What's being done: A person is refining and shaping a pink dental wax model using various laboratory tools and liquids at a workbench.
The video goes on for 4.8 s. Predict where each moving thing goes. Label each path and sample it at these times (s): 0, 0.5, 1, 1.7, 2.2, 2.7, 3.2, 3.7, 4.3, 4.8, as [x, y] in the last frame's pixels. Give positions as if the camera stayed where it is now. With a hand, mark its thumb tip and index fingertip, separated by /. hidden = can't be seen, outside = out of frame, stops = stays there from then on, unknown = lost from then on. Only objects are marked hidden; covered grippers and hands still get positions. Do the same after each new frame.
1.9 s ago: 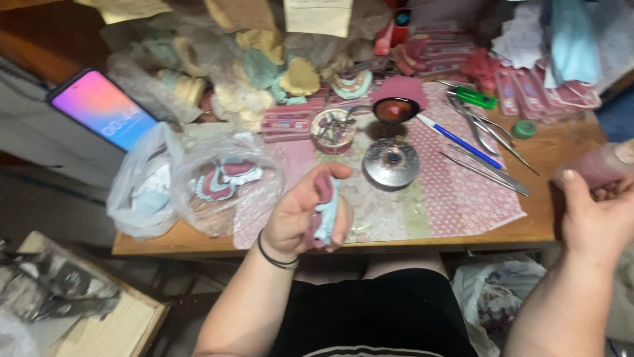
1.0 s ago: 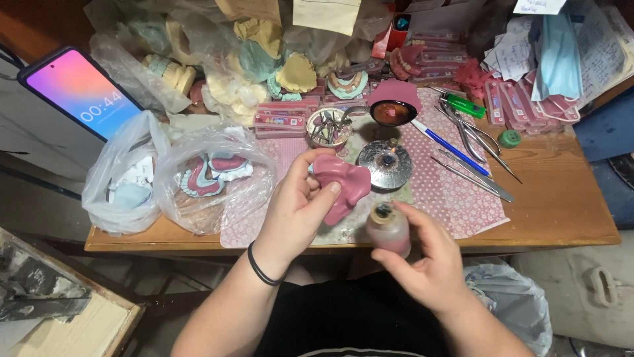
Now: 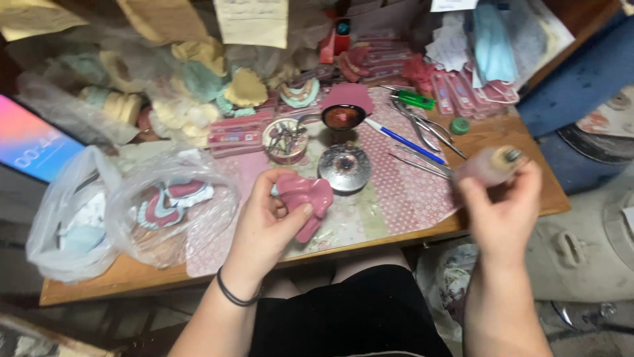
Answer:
pink wax dental model: [304, 203] [306, 202] [293, 208] [289, 217] [306, 202] [309, 200] [310, 201] [310, 202] [307, 202] [300, 204]
alcohol torch bottle with pink liquid: [487, 169] [516, 150] stops
flat-handled metal wax knife: [426, 161] [426, 161] [426, 161] [441, 167] [395, 228] [373, 232] [368, 230] [369, 234] [379, 230] [403, 212]
left hand: [311, 209]/[296, 176] [312, 207]/[305, 182] [300, 216]/[299, 191] [300, 228]/[303, 205] [312, 206]/[306, 179] [318, 210]/[311, 182] [315, 207]/[310, 181] [314, 208]/[310, 183] [311, 206]/[308, 182] [305, 208]/[307, 178]
right hand: [466, 180]/[505, 157] [521, 164]/[551, 164] [452, 172]/[443, 163] [437, 167]/[436, 158] [371, 219]/[375, 206] [339, 223]/[352, 227] [338, 220]/[348, 227] [339, 222]/[346, 229] [352, 222]/[359, 227] [375, 203]/[383, 201]

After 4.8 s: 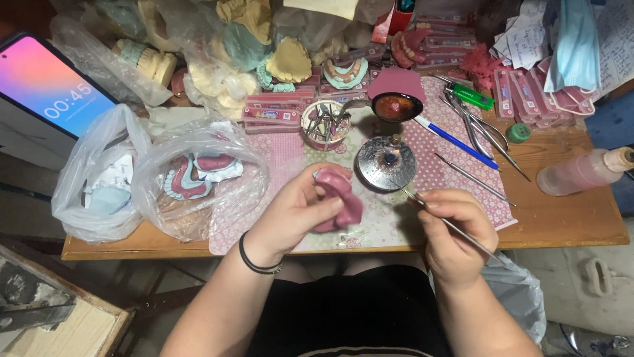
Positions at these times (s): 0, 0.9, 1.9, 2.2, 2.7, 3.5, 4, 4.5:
pink wax dental model: [337, 199] [348, 199] [349, 198] [345, 193] [342, 196] [340, 192] [342, 195] [343, 199]
alcohol torch bottle with pink liquid: [582, 172] [582, 172] [582, 172] [582, 172] [581, 171] [398, 214] [407, 211] [576, 168]
flat-handled metal wax knife: [451, 225] [443, 239] [415, 251] [491, 260] [590, 199] [436, 225] [446, 224] [594, 197]
left hand: [343, 204]/[348, 172] [353, 207]/[356, 169] [351, 206]/[355, 174] [349, 199]/[348, 161] [341, 193]/[338, 168] [327, 173]/[339, 167] [339, 185]/[342, 166] [348, 201]/[349, 174]
right hand: [419, 210]/[429, 209] [399, 227]/[416, 227] [375, 225]/[384, 232] [491, 241]/[447, 222] [558, 174]/[614, 190] [388, 235]/[425, 229] [397, 232]/[435, 228] [557, 176]/[607, 187]

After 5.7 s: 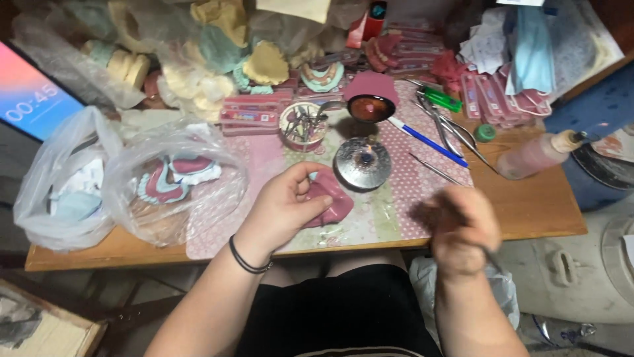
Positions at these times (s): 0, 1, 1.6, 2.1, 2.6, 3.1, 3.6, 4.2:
pink wax dental model: [328, 198] [328, 199] [329, 200] [326, 196] [327, 202] [328, 211] [329, 217] [329, 219]
flat-handled metal wax knife: [471, 238] [397, 243] [397, 237] [438, 225] [374, 224] [383, 219] [391, 218] [391, 219]
left hand: [336, 201]/[333, 165] [333, 205]/[336, 172] [333, 206]/[337, 173] [330, 200]/[333, 169] [333, 202]/[332, 172] [338, 214]/[338, 186] [340, 220]/[342, 190] [339, 219]/[340, 189]
right hand: [484, 216]/[473, 175] [356, 222]/[359, 226] [361, 217]/[365, 224] [397, 205]/[403, 201] [331, 217]/[364, 199] [332, 220]/[361, 195] [341, 221]/[363, 200] [337, 227]/[366, 204]

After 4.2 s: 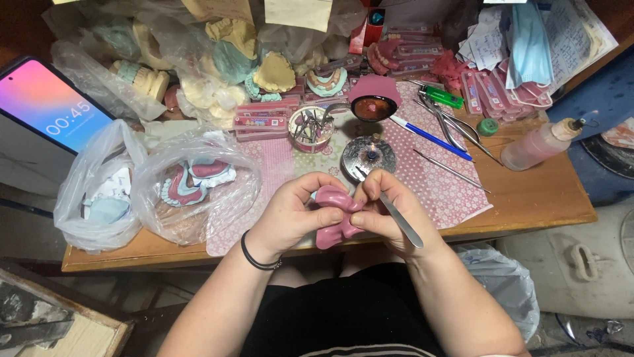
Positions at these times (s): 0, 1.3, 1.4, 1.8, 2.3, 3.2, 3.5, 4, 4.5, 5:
pink wax dental model: [336, 213] [339, 223] [339, 223] [340, 220] [335, 208] [335, 197] [329, 198] [327, 198] [336, 202] [338, 206]
alcohol torch bottle with pink liquid: [539, 145] [539, 145] [539, 145] [539, 145] [539, 145] [436, 199] [376, 223] [380, 223] [531, 158] [531, 147]
flat-handled metal wax knife: [393, 211] [394, 211] [395, 209] [401, 212] [523, 230] [458, 234] [406, 253] [410, 256] [541, 189] [566, 180]
left hand: [345, 213]/[345, 186] [351, 227]/[349, 203] [351, 226]/[348, 203] [351, 223]/[348, 199] [343, 210]/[348, 190] [331, 191]/[345, 180] [323, 182]/[338, 170] [312, 179]/[336, 169] [340, 202]/[346, 182] [341, 206]/[347, 186]
right hand: [343, 220]/[369, 198] [345, 222]/[370, 200] [344, 220]/[370, 200] [356, 227]/[379, 202] [516, 185]/[532, 214] [428, 220]/[463, 204] [370, 247]/[405, 232] [374, 246]/[411, 233] [512, 170]/[561, 170] [547, 153]/[586, 160]

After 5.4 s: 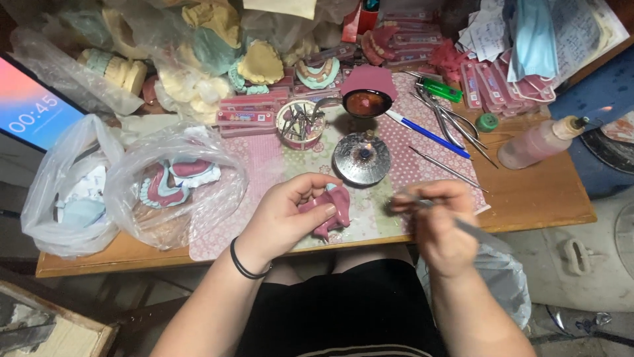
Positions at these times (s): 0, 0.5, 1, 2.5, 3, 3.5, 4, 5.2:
alcohol torch bottle with pink liquid: [537, 143] [537, 143] [537, 143] [537, 143] [537, 144] [384, 220] [389, 223] [546, 150]
flat-handled metal wax knife: [464, 226] [413, 229] [412, 232] [481, 255] [547, 178] [415, 253] [423, 258] [577, 195]
left hand: [338, 214]/[344, 186] [342, 216]/[349, 186] [342, 215]/[346, 187] [336, 220]/[343, 188] [333, 216]/[335, 178] [330, 214]/[328, 172] [325, 213]/[321, 170] [334, 208]/[342, 186]
right hand: [432, 206]/[423, 192] [367, 231]/[383, 226] [360, 233]/[374, 229] [423, 230]/[430, 234] [524, 150]/[569, 160] [380, 241]/[418, 226] [388, 241]/[427, 235] [568, 167]/[611, 171]

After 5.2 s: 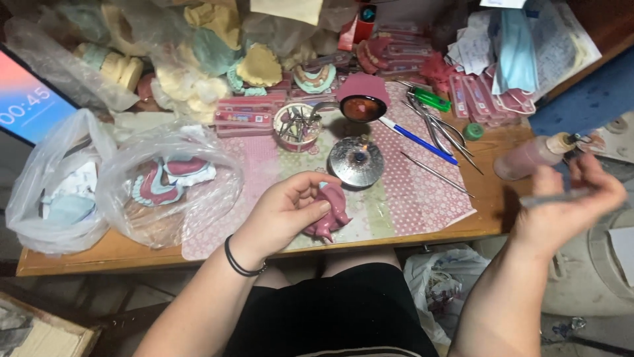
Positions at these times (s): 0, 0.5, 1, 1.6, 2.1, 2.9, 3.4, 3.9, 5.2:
pink wax dental model: [328, 209] [326, 213] [326, 217] [323, 218] [325, 215] [328, 209] [328, 209] [329, 208] [329, 229]
flat-handled metal wax knife: [557, 197] [410, 221] [388, 236] [386, 229] [385, 233] [393, 241] [401, 237] [410, 235] [394, 238]
left hand: [330, 206]/[338, 185] [331, 208]/[343, 181] [333, 210]/[345, 184] [330, 209]/[341, 185] [331, 211]/[342, 188] [327, 204]/[336, 184] [328, 204]/[339, 186] [329, 203]/[339, 185] [337, 223]/[345, 208]
right hand: [549, 171]/[587, 175] [371, 213]/[377, 197] [342, 219]/[359, 225] [344, 213]/[361, 220] [348, 213]/[360, 222] [349, 216]/[361, 225] [357, 216]/[371, 226] [363, 216]/[379, 224] [362, 206]/[387, 213]

